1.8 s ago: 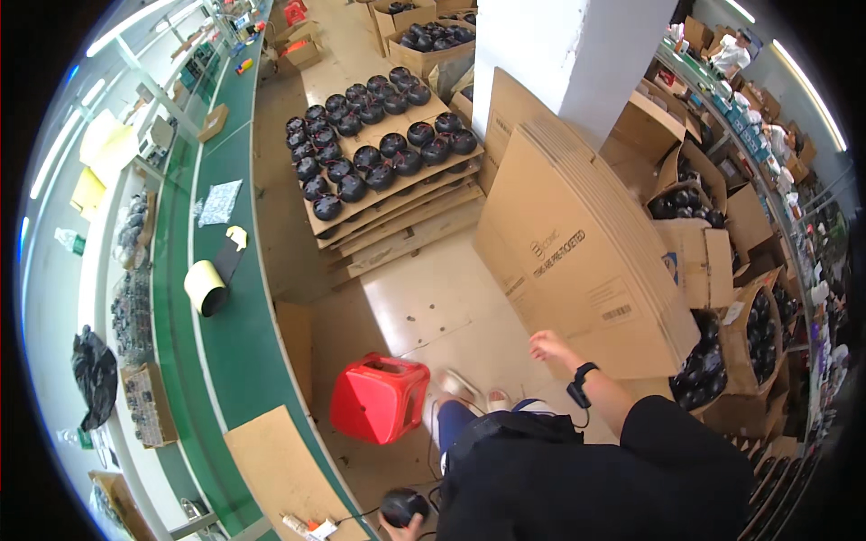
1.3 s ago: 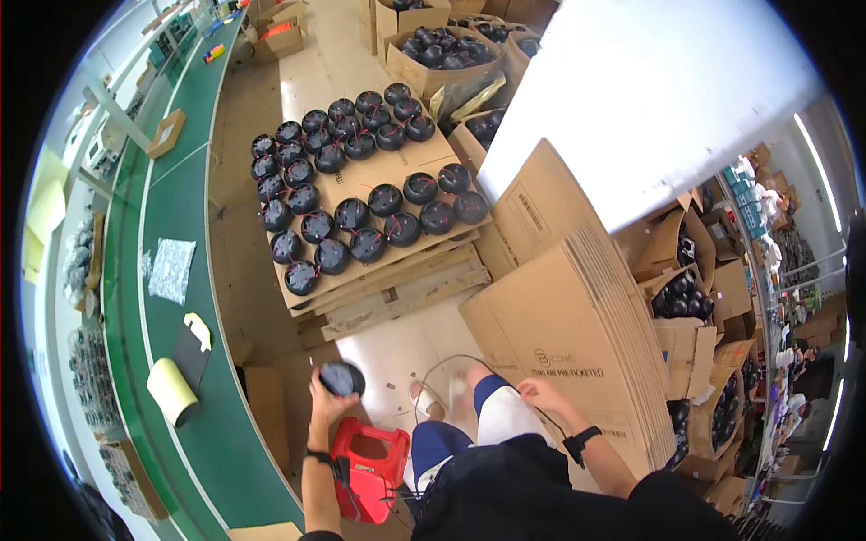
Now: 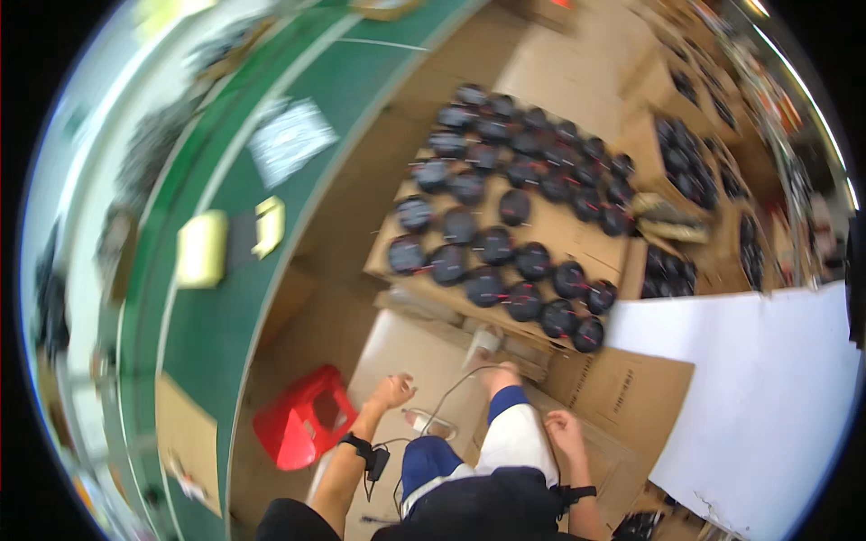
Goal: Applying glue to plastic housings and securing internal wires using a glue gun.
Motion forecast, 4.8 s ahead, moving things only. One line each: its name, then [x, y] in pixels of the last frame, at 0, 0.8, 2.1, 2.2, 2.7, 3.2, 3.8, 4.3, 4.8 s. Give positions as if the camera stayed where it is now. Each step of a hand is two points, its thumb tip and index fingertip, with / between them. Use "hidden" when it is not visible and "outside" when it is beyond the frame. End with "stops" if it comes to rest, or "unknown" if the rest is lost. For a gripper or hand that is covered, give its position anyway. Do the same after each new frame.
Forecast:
white hot glue gun: [184, 479] [184, 479] [189, 484] [189, 489] [191, 494] [205, 501] [197, 531] stops
round black plastic housing with wires: hidden [147, 514] [135, 500] [135, 503] [165, 516] [190, 513] [209, 512] stops
left hand: [413, 393]/[410, 380] [356, 534]/[357, 527] [160, 475]/[150, 475] [159, 478]/[149, 480] [191, 500]/[200, 492] [217, 531]/[215, 524] [189, 510]/[188, 509] [187, 508]/[188, 509] [192, 518]/[191, 517]
right hand: [552, 423]/[549, 415] [315, 465]/[322, 466] [209, 492]/[200, 479] [210, 497]/[199, 483] [211, 505]/[209, 493] [229, 511]/[221, 502] [210, 539]/[208, 532] stops

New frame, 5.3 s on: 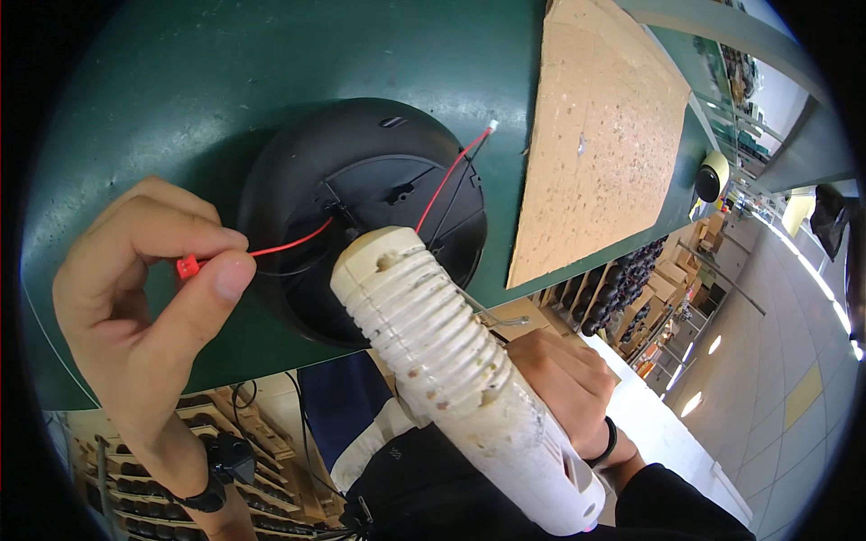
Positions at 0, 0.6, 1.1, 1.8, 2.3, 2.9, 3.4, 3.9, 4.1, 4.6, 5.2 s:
white hot glue gun: [463, 379] [503, 414] [514, 412] [515, 406] [513, 407] [535, 404] [583, 459] [608, 136] stops
round black plastic housing with wires: [363, 220] [362, 221] [409, 213] [384, 263] [386, 264] [397, 268] [381, 284] [225, 500] [257, 474] [487, 213] [487, 213]
left hand: [232, 271]/[215, 256] [342, 390]/[218, 308] [352, 342]/[194, 235] [411, 253]/[431, 220] [339, 285]/[362, 251] [305, 356]/[255, 242] [352, 355]/[329, 167] [213, 383]/[101, 292] [193, 353]/[94, 287] [250, 338]/[212, 291] unknown
right hand: [497, 400]/[507, 370] [514, 417]/[523, 388] [520, 422]/[527, 392] [527, 422]/[536, 390] [532, 421]/[544, 398] [544, 422]/[555, 391] [583, 462]/[590, 420] [557, 171]/[589, 146] [546, 235]/[580, 209] [499, 330]/[505, 305] [547, 215]/[592, 188]

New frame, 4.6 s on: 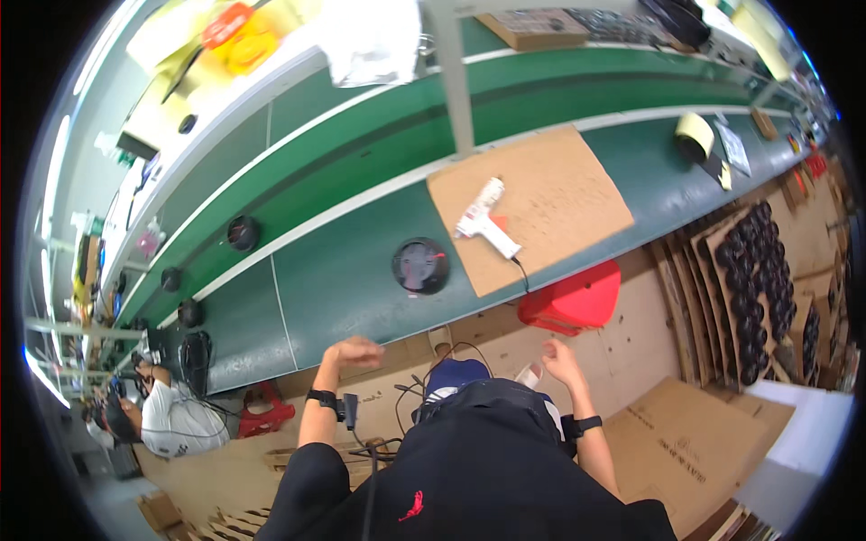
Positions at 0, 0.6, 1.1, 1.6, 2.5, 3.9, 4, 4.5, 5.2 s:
white hot glue gun: [483, 216] [486, 215] [475, 214] [437, 220] [361, 257] [374, 261] [376, 271] [375, 280] [378, 273]
round black plastic housing with wires: [242, 233] [251, 233] [336, 211] [353, 236] [375, 264] [387, 276] [376, 273] [376, 266] [383, 270]
left hand: [378, 346]/[369, 340] [253, 241]/[232, 238] [358, 284]/[326, 241] [341, 272]/[349, 258] [362, 239]/[361, 239] [355, 304]/[356, 288] [344, 284]/[341, 274] [347, 267]/[345, 257] [346, 289]/[343, 279]
right hand: [540, 358]/[543, 342] [517, 269]/[533, 239] [505, 255]/[513, 221] [462, 259]/[467, 251] [400, 295]/[402, 282] [404, 297]/[408, 285] [408, 304]/[411, 292] [404, 310]/[405, 295] [404, 302]/[407, 290]

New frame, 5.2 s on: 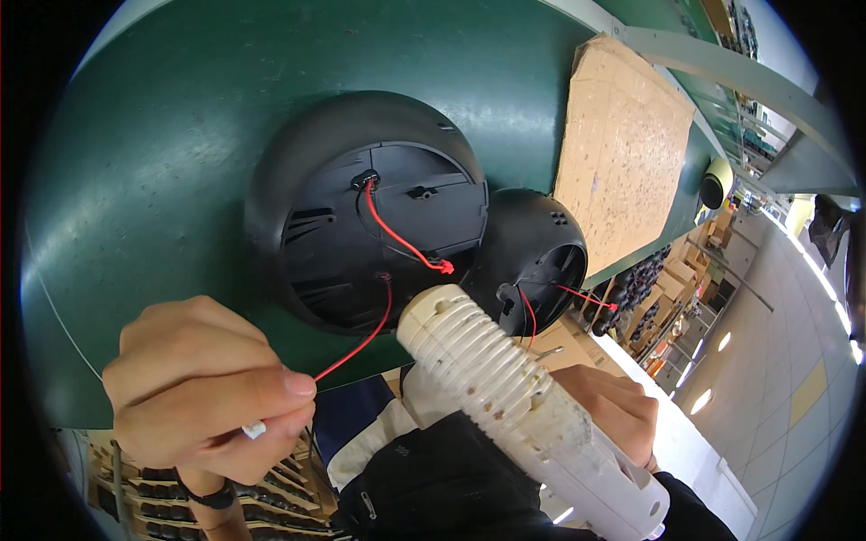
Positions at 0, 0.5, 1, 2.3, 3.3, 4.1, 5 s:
white hot glue gun: [530, 413] [649, 405] [640, 135] hidden hidden hidden hidden
round black plastic housing with wires: [522, 261] [522, 261] [522, 261] [583, 362] [639, 320] [632, 295] [655, 305]
round black plastic housing with wires: [367, 212] [367, 279] [236, 439] hidden [646, 297] [642, 286] [660, 294]
left hand: [310, 402]/[299, 384] [354, 322]/[289, 139] [237, 369]/[111, 286] [473, 301]/[511, 262] [630, 286]/[646, 278] [628, 269]/[640, 268] [632, 307]/[628, 300]
right hand: [539, 438]/[545, 405] [619, 430]/[624, 403] [579, 179]/[626, 146] [580, 358]/[573, 354] [631, 311]/[633, 321] [622, 286]/[630, 291] [644, 328]/[640, 332]

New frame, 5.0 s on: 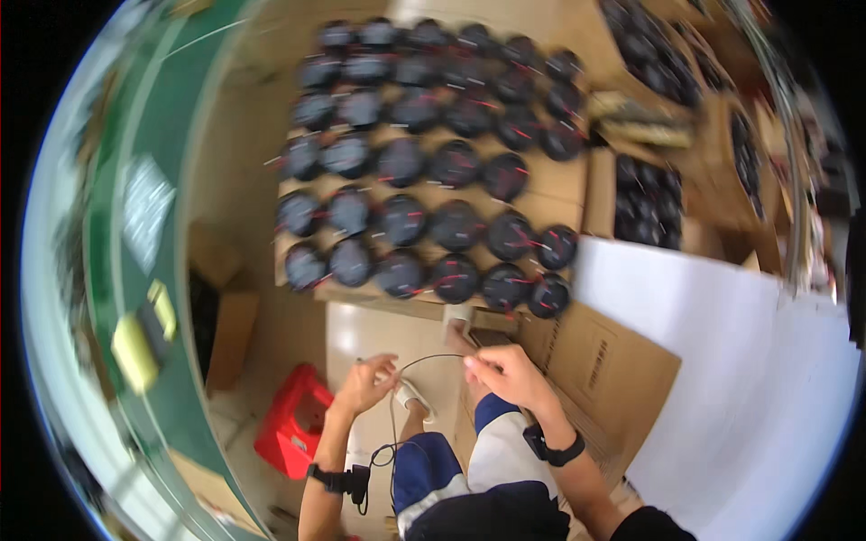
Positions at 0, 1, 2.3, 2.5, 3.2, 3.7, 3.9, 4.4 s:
white hot glue gun: hidden [216, 511] [216, 511] [216, 511] [218, 491] [241, 537] [253, 534] [240, 536]
left hand: [397, 376]/[396, 360] [456, 501]/[460, 496] [345, 521]/[345, 516] [317, 528]/[315, 524] outside [234, 534]/[228, 539] [233, 531]/[232, 531] [268, 539]/[268, 532]
right hand: [470, 363]/[475, 379] outside outside outside [236, 493]/[220, 485] [259, 538]/[247, 533] [268, 533]/[259, 525] [256, 539]/[253, 531]

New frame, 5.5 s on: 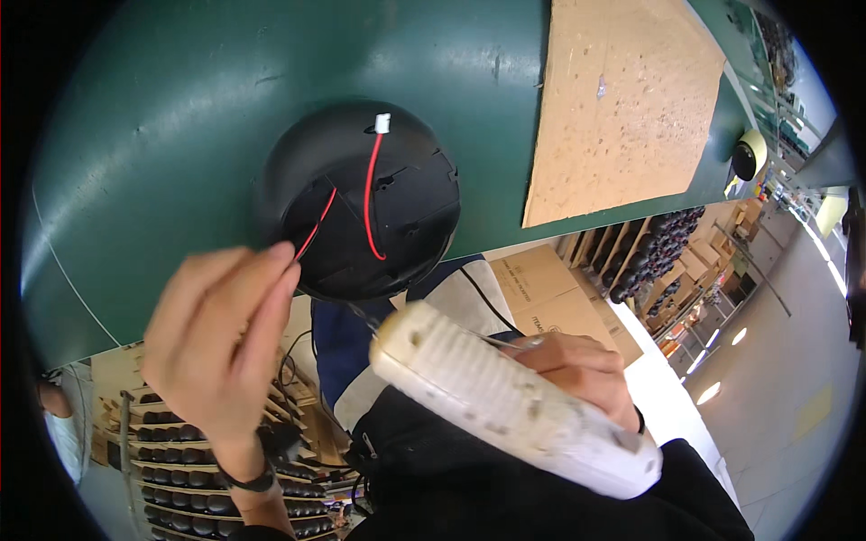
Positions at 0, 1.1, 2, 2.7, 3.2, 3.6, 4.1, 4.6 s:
white hot glue gun: [514, 402] [463, 364] [495, 394] [493, 374] [505, 373] [535, 363] [539, 368] [624, 234]
round black plastic housing with wires: [357, 200] [332, 190] [337, 181] [348, 185] [356, 172] [358, 176] [367, 187] [453, 240]
left hand: [271, 267]/[258, 242] [264, 162]/[252, 109] [345, 304]/[230, 205] [346, 134]/[354, 108] [298, 168]/[303, 110] [314, 157]/[317, 95] [326, 154]/[326, 96] [245, 248]/[238, 144]
right hand: [531, 433]/[521, 391] [497, 383]/[507, 349] [520, 398]/[531, 371] [518, 401]/[529, 369] [528, 402]/[541, 368] [548, 405]/[556, 367] [550, 408]/[561, 361] [616, 296]/[627, 261]

